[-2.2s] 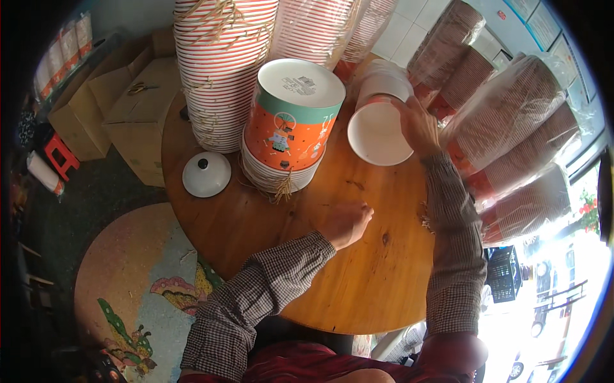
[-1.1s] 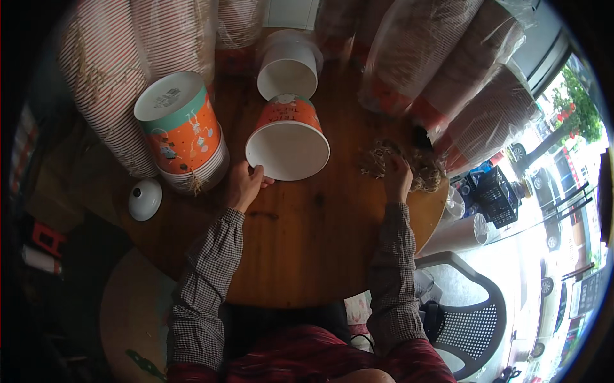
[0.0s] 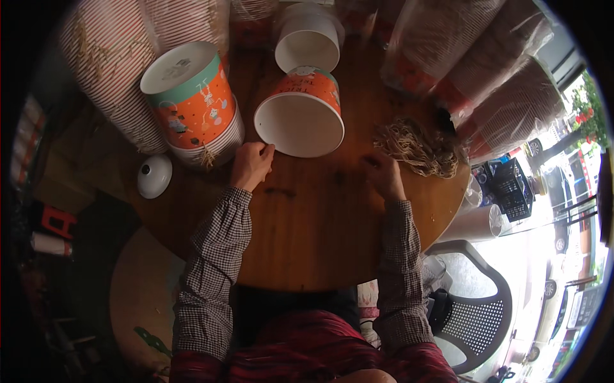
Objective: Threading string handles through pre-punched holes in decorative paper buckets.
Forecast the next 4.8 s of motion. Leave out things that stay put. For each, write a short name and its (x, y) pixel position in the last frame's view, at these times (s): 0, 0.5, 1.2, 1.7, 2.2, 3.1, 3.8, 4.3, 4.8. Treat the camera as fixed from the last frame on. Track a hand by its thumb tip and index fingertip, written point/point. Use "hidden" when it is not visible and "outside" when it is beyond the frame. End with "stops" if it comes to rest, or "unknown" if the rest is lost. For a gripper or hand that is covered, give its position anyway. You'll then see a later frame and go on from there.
piece of twine: hidden (360, 162) (359, 163) (334, 160) (360, 164) (361, 158) (362, 160) (364, 161) (369, 169)
left hand: (277, 146)/(273, 159) (324, 166)/(307, 182) (320, 166)/(313, 172) (321, 163)/(314, 166) (307, 151)/(307, 161) (317, 162)/(316, 164) (315, 158)/(316, 168) (313, 160)/(313, 162) (313, 164)/(313, 162)
right hand: (364, 160)/(364, 155) (331, 178)/(326, 171) (402, 147)/(404, 145) (351, 154)/(347, 151) (326, 163)/(326, 161) stops

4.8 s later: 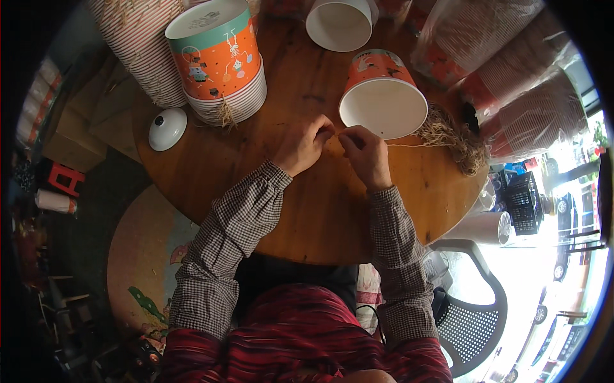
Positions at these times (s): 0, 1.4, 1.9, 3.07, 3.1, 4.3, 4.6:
orange Halloween paper bucket: (382, 95) (341, 77) (355, 79) (346, 81) (346, 81) (327, 59) (333, 65)
piece of twine: (390, 145) (386, 139) (381, 141) (383, 141) (382, 140) (375, 136) (379, 139)
left hand: (332, 132)/(332, 130) (325, 117)/(322, 109) (324, 117)/(320, 109) (333, 124)/(333, 114) (333, 124)/(333, 115) (342, 108)/(345, 100) (347, 117)/(351, 111)
right hand: (345, 136)/(345, 134) (348, 124)/(344, 125) (341, 127)/(337, 127) (343, 119)/(341, 122) (343, 119)/(341, 122) (357, 125)/(357, 123) (360, 122)/(360, 118)

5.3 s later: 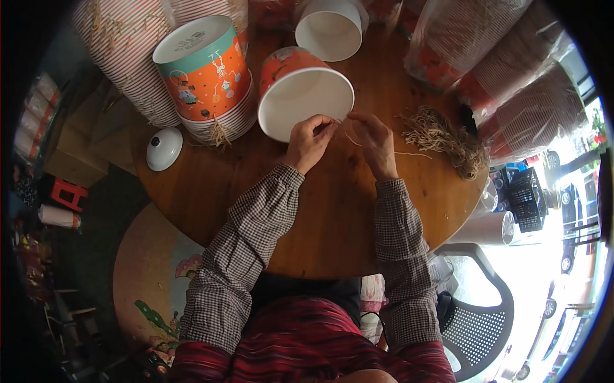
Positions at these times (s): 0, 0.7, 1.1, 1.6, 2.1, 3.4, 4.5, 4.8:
orange Halloween paper bucket: (304, 94) (294, 103) (294, 106) (295, 108) (306, 108) (294, 109) stops
piece of twine: (359, 144) (359, 146) (357, 149) (359, 147) (353, 152) (356, 158) stops
left hand: (336, 124)/(335, 124) (341, 130)/(341, 129) (347, 134)/(343, 133) (342, 126)/(350, 131) (348, 138)/(353, 144) (347, 134)/(349, 138) (346, 139)/(344, 136) (345, 143)/(345, 139)
right hand: (357, 122)/(353, 115) (352, 135)/(351, 133) (364, 132)/(366, 133) (364, 138)/(366, 136) (354, 145)/(356, 142) stops

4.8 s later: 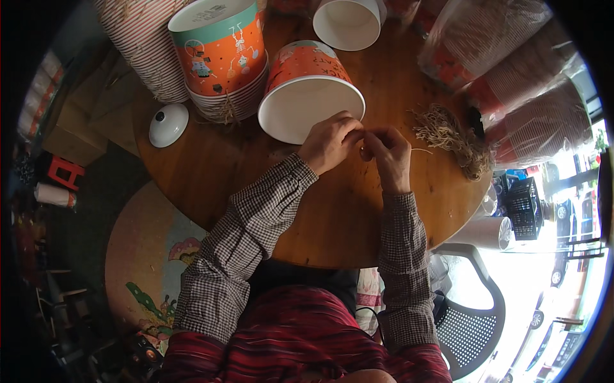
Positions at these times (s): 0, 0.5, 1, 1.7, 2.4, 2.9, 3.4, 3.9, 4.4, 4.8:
orange Halloween paper bucket: (311, 92) (312, 92) (313, 91) (315, 92) (322, 96) (320, 95) (321, 97) (320, 98) (325, 101) (326, 100)
left hand: (359, 131)/(359, 128) (359, 130)/(358, 127) (357, 121)/(361, 125) (361, 122)/(364, 125) (368, 133)/(371, 134) (361, 128)/(365, 132) (360, 129)/(365, 130) (356, 124)/(358, 128) stops
right hand: (369, 133)/(368, 133) (367, 134)/(367, 133) (370, 133)/(369, 130) (366, 134)/(364, 125) (381, 126)/(377, 127) (368, 134)/(368, 128) (374, 129)/(371, 131) stops

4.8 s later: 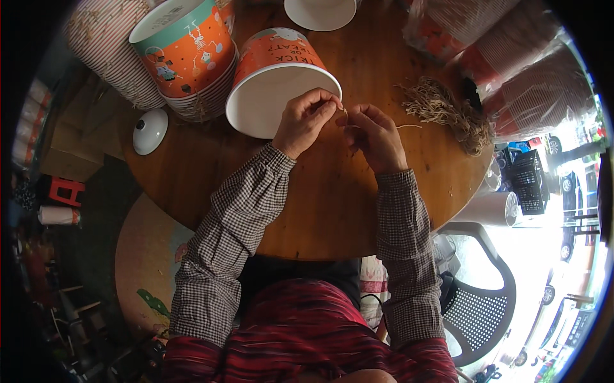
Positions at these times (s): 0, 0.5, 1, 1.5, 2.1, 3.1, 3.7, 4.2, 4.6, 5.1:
orange Halloween paper bucket: (282, 83) (283, 83) (283, 84) (282, 84) (280, 67) (280, 67) (280, 67) (280, 67) (280, 67) (282, 63)
piece of twine: (352, 126) (348, 124) (346, 124) (345, 116) (342, 126) (352, 117) (340, 118) (327, 131) (324, 144) (340, 163)
left hand: (335, 102)/(338, 106) (337, 99)/(341, 103) (337, 100)/(340, 103) (326, 100)/(327, 99) (338, 115)/(349, 119) (345, 107)/(351, 105) (337, 109)/(342, 107) (335, 105)/(340, 106) (328, 98)/(332, 98) (332, 98)/(337, 97)
right hand: (356, 110)/(352, 114) (354, 112)/(349, 116) (350, 116)/(349, 120) (351, 114)/(352, 120) (352, 112)/(351, 117) (358, 111)/(359, 114) (338, 128)/(339, 125) (332, 155)/(332, 151) (324, 173)/(323, 175) (345, 135)/(342, 132)

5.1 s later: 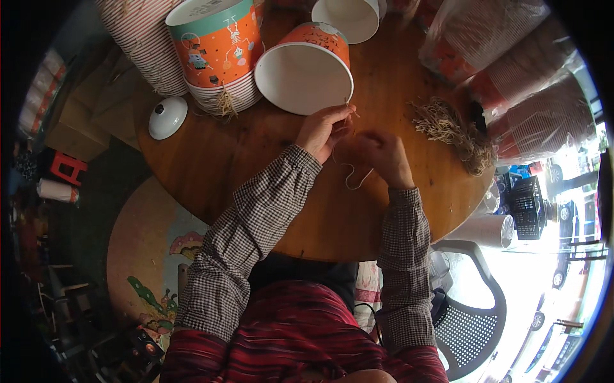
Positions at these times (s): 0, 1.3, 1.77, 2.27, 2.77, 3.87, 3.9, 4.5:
orange Halloween paper bucket: (306, 69) (325, 68) (325, 65) (341, 63) (334, 75) (336, 65) stops
piece of twine: (349, 169) (347, 175) (346, 165) (331, 122) (351, 105) (352, 91) (350, 92) (309, 104)
left hand: (348, 108)/(352, 107) (342, 112)/(345, 111) (330, 96)/(341, 95) (305, 81)/(305, 83) (306, 76)/(301, 68) (359, 127)/(366, 134) (357, 128)/(362, 135) (340, 123)/(337, 119)
right hand: (356, 144)/(353, 141) (341, 137)/(343, 138) (339, 142)/(341, 145) (340, 154)/(330, 130) (368, 97)/(365, 69) (382, 103)/(377, 83) (383, 103)/(378, 84) (349, 115)/(342, 116)

